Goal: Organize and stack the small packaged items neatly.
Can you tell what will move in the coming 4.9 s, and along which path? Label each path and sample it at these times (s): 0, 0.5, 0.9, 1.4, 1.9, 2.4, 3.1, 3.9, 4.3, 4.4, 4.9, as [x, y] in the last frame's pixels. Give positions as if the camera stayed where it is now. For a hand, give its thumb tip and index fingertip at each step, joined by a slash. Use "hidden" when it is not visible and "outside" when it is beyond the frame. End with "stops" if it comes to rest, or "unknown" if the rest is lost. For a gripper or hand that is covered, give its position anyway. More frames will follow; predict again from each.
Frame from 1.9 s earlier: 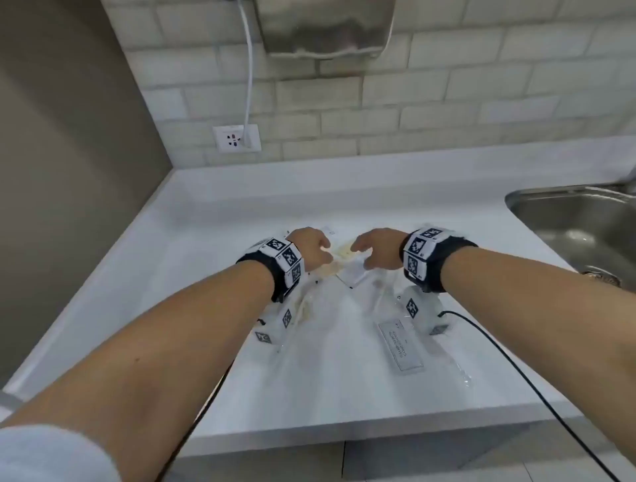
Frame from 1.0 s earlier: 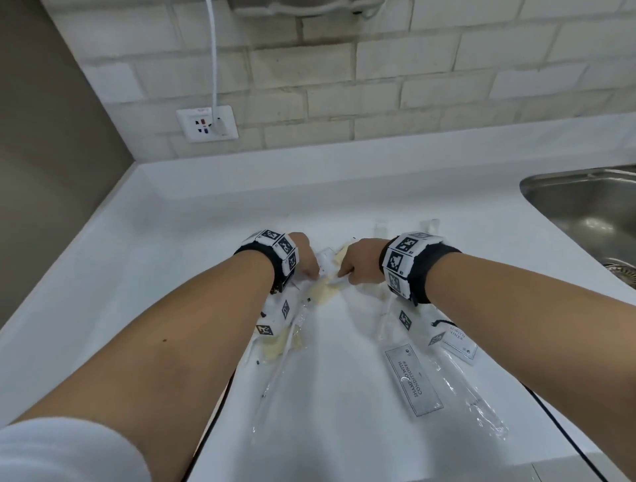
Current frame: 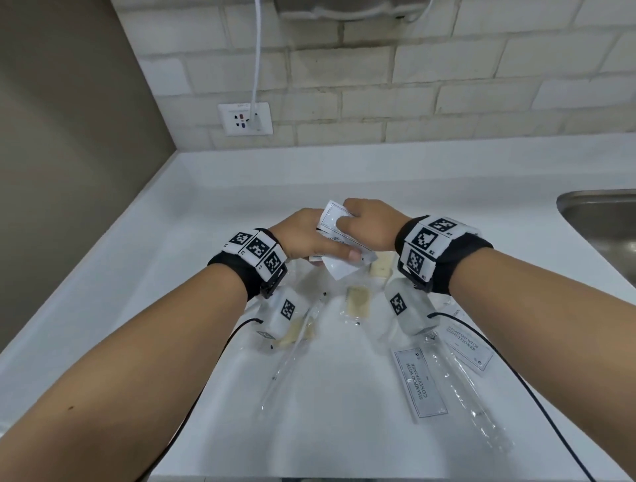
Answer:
stack of white shampoo sachets: [340, 237] [344, 251] [344, 256] [355, 269] [364, 262] [384, 255] [401, 248] [252, 219] [210, 214] [203, 217] [189, 223]
left hand: [356, 260]/[354, 243] [330, 267]/[331, 244] [325, 263]/[333, 248] [351, 255]/[355, 253] [354, 252]/[359, 239] [371, 228]/[387, 237] [400, 252]/[400, 229] [229, 220]/[249, 202] [208, 212]/[213, 197] [197, 215]/[201, 199] [175, 224]/[177, 201]
right hand: [340, 220]/[345, 226] [358, 245]/[359, 250] [355, 240]/[362, 241] [376, 284]/[393, 277] [399, 381]/[388, 331] [400, 226]/[408, 236] [445, 344]/[473, 337] [265, 229]/[273, 213] [200, 224]/[230, 191] [203, 236]/[229, 193] [216, 299]/[188, 298]

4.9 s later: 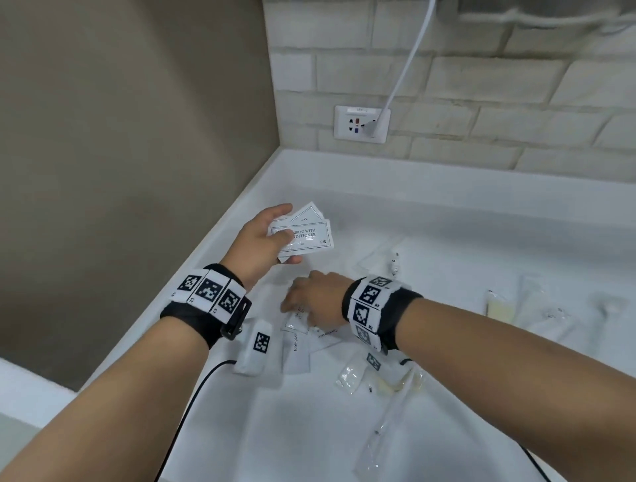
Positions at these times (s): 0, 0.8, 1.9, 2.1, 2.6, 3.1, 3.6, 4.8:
stack of white shampoo sachets: [303, 234] [335, 230] [327, 230] [324, 241] [324, 248] [327, 245] [343, 199] [337, 190]
left hand: [288, 231]/[293, 207] [322, 230]/[321, 190] [318, 237]/[317, 223] [316, 247]/[312, 240] [323, 259]/[316, 247] [312, 245]/[313, 240] [331, 198]/[319, 198] [329, 187]/[323, 190]
right hand: [309, 316]/[280, 307] [388, 279]/[399, 265] [345, 239]/[340, 225] [343, 246]/[339, 241] [336, 255]/[336, 243] [341, 245]/[345, 247] [352, 202]/[362, 199] [348, 205]/[358, 196]

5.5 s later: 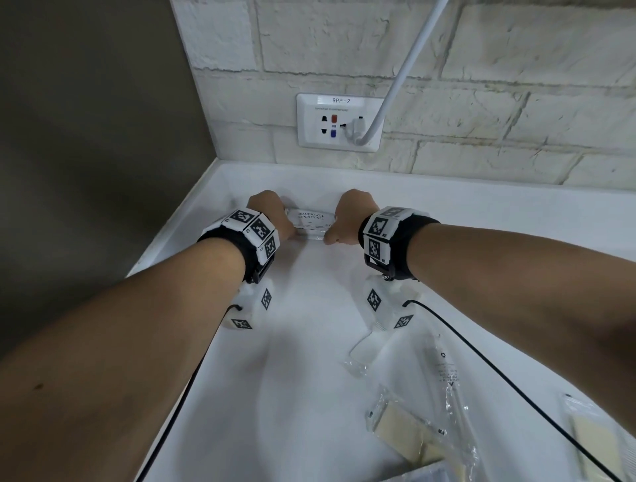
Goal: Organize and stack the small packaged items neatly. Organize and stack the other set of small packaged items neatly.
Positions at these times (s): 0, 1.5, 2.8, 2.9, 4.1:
stack of white toothpaste sachets: hidden outside [210, 469] [217, 457] [287, 470]
left hand: [297, 228]/[295, 218] outside outside outside outside/[266, 464]
right hand: [327, 241]/[343, 229] outside/[460, 472] outside outside outside

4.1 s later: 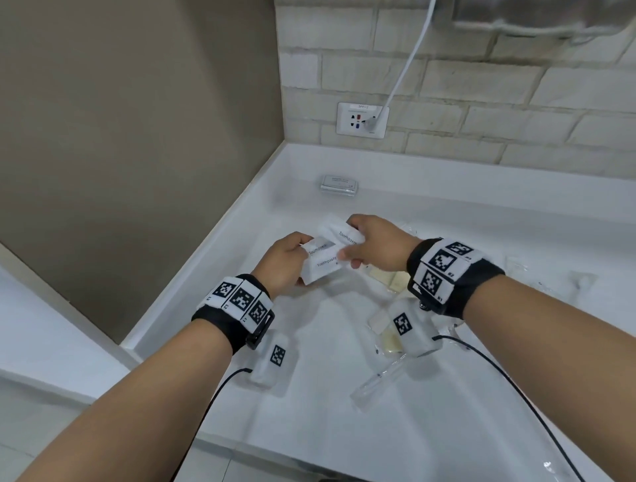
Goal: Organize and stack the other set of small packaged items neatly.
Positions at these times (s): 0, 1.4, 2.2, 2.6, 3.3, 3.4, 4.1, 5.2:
stack of white toothpaste sachets: [328, 250] [495, 256] [464, 263] [448, 248] [408, 251] [397, 245] [337, 257] [336, 244]
left hand: [303, 253]/[319, 250] [492, 258]/[490, 248] [463, 265]/[459, 255] [446, 249]/[441, 241] [417, 251]/[412, 251] [396, 249]/[396, 243] [330, 256]/[331, 254] [323, 245]/[323, 243]
right hand: [336, 255]/[343, 239] [571, 359]/[544, 328] [501, 331]/[473, 310] [482, 333]/[466, 315] [411, 263]/[415, 242] [395, 257]/[403, 222] [348, 259]/[344, 248] [351, 247]/[348, 237]

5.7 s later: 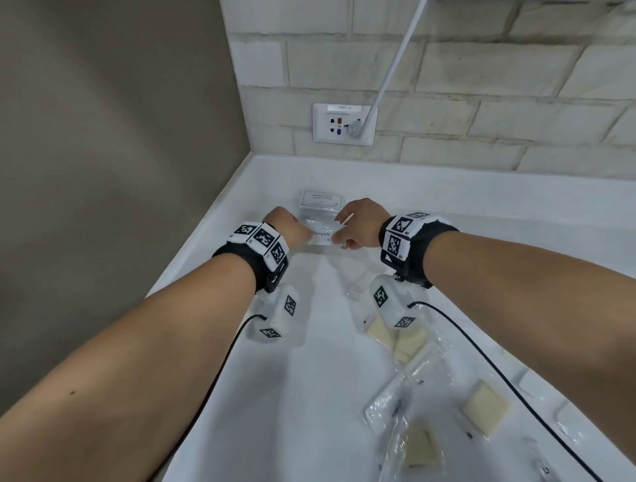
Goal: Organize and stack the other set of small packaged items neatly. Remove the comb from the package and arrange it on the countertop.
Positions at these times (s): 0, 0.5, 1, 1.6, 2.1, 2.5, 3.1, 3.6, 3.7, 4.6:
toothbrush in clear wrapper: hidden hidden hidden hidden hidden hidden hidden [430, 303] [430, 303] [478, 322]
left hand: [304, 234]/[299, 238] [306, 225]/[300, 226] [310, 238]/[315, 216] [297, 237]/[301, 230] [295, 235]/[300, 228] [295, 234]/[300, 228] [317, 225]/[314, 201] [373, 297]/[359, 291] [365, 302]/[359, 297] [378, 337]/[375, 325]
right hand: [335, 242]/[336, 229] [331, 233]/[336, 237] [331, 228]/[328, 221] [330, 237]/[333, 228] [329, 234]/[329, 222] [328, 233]/[326, 221] [346, 230]/[351, 212] [429, 314]/[448, 313] [427, 322]/[449, 320] [436, 311]/[447, 277]

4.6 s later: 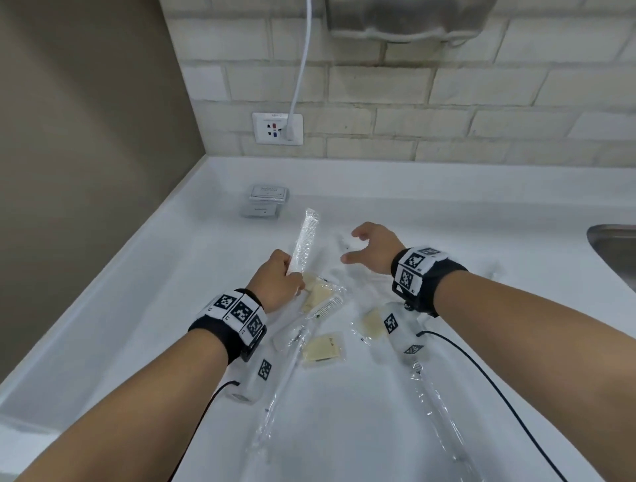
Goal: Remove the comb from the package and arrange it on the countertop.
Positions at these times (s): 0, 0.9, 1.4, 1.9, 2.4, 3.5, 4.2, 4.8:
white comb in clear wrapper: [303, 244] [367, 218] [374, 231] [360, 219] [388, 236] [370, 224] [346, 207] [318, 211]
second white comb in clear wrapper: hidden hidden [439, 289] [439, 289] [439, 289] [421, 250] [409, 202] [358, 174]
toothbrush in clear wrapper: [350, 248] [433, 243] [410, 222] [410, 222] [410, 222] [410, 222] hidden hidden
left hand: [297, 276]/[295, 270] [377, 246]/[373, 250] [395, 255]/[381, 250] [381, 240]/[367, 234] [408, 258]/[396, 257] [385, 246]/[373, 245] [360, 222]/[350, 226] [317, 223]/[312, 223]
right hand: [341, 257]/[353, 236] [409, 226]/[413, 212] [434, 285]/[429, 270] [384, 276]/[385, 260] [432, 304]/[461, 304] [412, 276]/[418, 270] [395, 219]/[414, 228] [361, 194]/[373, 197]

